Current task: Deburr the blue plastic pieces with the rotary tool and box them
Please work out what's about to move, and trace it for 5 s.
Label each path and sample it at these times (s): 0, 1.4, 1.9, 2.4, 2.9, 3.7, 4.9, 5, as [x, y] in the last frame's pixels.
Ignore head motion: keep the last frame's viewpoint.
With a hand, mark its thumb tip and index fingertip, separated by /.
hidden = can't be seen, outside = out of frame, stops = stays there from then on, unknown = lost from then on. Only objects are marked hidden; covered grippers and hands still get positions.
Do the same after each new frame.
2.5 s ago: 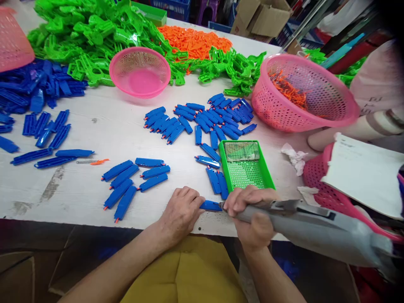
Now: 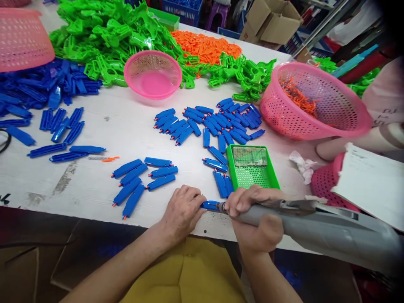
grey rotary tool: [319, 229] [381, 239] [363, 209] [364, 213] [360, 208] [341, 234] [331, 228] [355, 231]
blue plastic piece: [208, 205] [174, 185] [171, 188] stops
blue plastic piece: [220, 184] [220, 184] [218, 195] [215, 202] stops
left hand: [204, 207]/[205, 202] [173, 193]/[184, 181] [205, 190]/[212, 192] [202, 204]/[208, 194] [204, 203]/[208, 196] [206, 204]/[207, 200] stops
right hand: [268, 214]/[257, 201] [383, 232]/[330, 211] [320, 190]/[312, 189] [320, 193]/[308, 190] [316, 188]/[304, 188] [303, 215]/[283, 202] [291, 211]/[274, 200] [340, 219]/[309, 201]

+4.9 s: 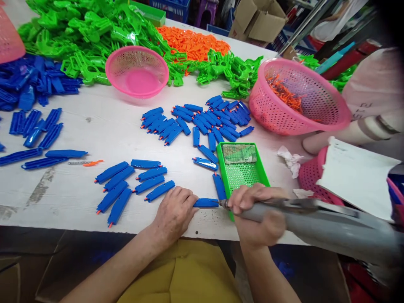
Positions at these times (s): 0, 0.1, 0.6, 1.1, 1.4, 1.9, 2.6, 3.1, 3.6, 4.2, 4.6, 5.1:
grey rotary tool: [316, 226] [339, 227] [342, 202] [337, 201] [355, 208] [305, 231] [277, 219] [322, 229] [373, 228] [346, 197] [341, 198] [361, 240]
blue plastic piece: [205, 203] [206, 201] [206, 201] [206, 202] [205, 201] [202, 202] [201, 202] [196, 199] [165, 187] stops
blue plastic piece: [219, 187] [219, 187] [219, 187] [219, 187] [219, 187] [219, 187] [219, 187] [219, 187] [219, 187] [208, 197] stops
left hand: [198, 204]/[198, 201] [198, 205]/[198, 200] [197, 203]/[199, 199] [197, 205]/[199, 196] [195, 204]/[198, 200] [196, 204]/[198, 201] [197, 204]/[197, 203] [185, 201]/[184, 202] [203, 192]/[220, 185] [194, 199]/[203, 198] [195, 206]/[201, 194] [195, 202]/[200, 195]
right hand: [277, 209]/[262, 199] [325, 215]/[296, 198] [307, 186]/[292, 182] [297, 184]/[286, 185] [315, 187]/[298, 184] [262, 218]/[249, 202] [235, 207]/[229, 201] [314, 217]/[281, 200] [333, 210]/[308, 199] [305, 183]/[296, 180] [296, 180]/[290, 184] [316, 219]/[291, 202]

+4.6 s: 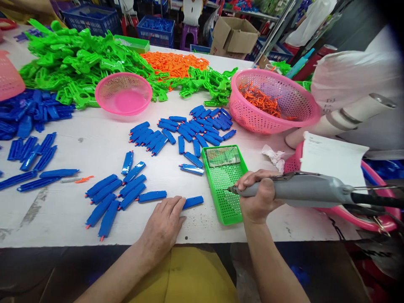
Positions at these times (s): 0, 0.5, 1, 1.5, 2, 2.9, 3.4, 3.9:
grey rotary tool: [297, 189] [292, 221] [260, 204] [257, 204] [302, 191] [284, 183] [299, 190] [247, 211]
right hand: [261, 177]/[258, 181] [262, 208]/[247, 196] [228, 197]/[223, 190] [219, 198]/[217, 196] [275, 179]/[265, 178] [256, 173]/[253, 177] [266, 177]/[260, 177] [219, 206]/[210, 196]

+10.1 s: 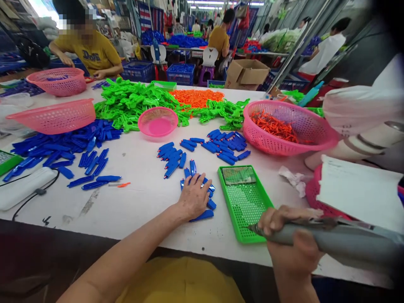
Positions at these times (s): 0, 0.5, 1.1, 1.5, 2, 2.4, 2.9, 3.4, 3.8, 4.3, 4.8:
grey rotary tool: [331, 241] [334, 222] [324, 207] [302, 198] [299, 198] [309, 207] [268, 221] [258, 215] [253, 215] [307, 201] [295, 197]
blue plastic piece: [202, 215] [202, 218] [202, 218] [206, 215] [211, 213] [206, 220] [207, 223] [207, 223] [206, 223] [207, 221] [206, 219]
blue plastic piece: [209, 203] [209, 204] [209, 204] [209, 204] [213, 206] [207, 212] stops
blue plastic piece: [183, 185] [187, 201] [192, 194] [185, 199] stops
left hand: [208, 192]/[211, 181] [180, 200]/[191, 192] [193, 207]/[195, 199] [196, 215]/[202, 209] [212, 214]/[219, 205] [200, 228]/[202, 215] [199, 225]/[201, 219] [200, 224]/[200, 220] [199, 224]/[201, 220] [198, 221]/[200, 216] [197, 222]/[201, 215]
right hand: [298, 227]/[286, 220] [302, 210]/[291, 206] [284, 198]/[278, 196] [268, 190]/[266, 189] [264, 190]/[263, 190] [284, 198]/[275, 194] [252, 219]/[243, 208] [236, 211]/[231, 204] [229, 213]/[226, 208] [279, 191]/[272, 190] [267, 188]/[263, 188]

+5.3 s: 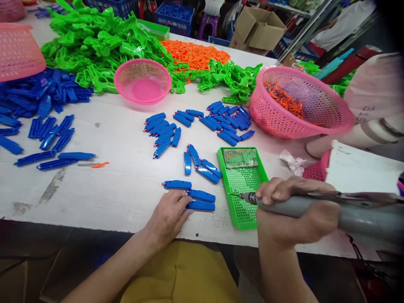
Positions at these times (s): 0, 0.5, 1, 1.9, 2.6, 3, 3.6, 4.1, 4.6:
grey rotary tool: [335, 213] [275, 222] [258, 213] [332, 207] [335, 198] [329, 201] [327, 230] [289, 214] [281, 211]
blue plastic piece: [201, 205] [198, 207] [197, 206] [182, 209] [183, 213] [184, 216] hidden hidden hidden
blue plastic piece: [201, 195] [201, 195] [201, 195] [201, 195] [202, 198] [196, 202] stops
left hand: [189, 208]/[194, 202] [190, 209]/[193, 205] [190, 209]/[192, 206] [174, 210]/[179, 203] [197, 200]/[200, 196] [186, 205]/[191, 197] [190, 206]/[193, 198] [191, 206]/[192, 201] [192, 206]/[192, 202]
right hand: [324, 202]/[295, 191] [242, 212]/[231, 199] [224, 205]/[218, 196] [325, 195]/[295, 189] [292, 183]/[284, 182] [286, 185]/[280, 187] [289, 211]/[272, 200] [249, 200]/[241, 192] [240, 196]/[234, 192]

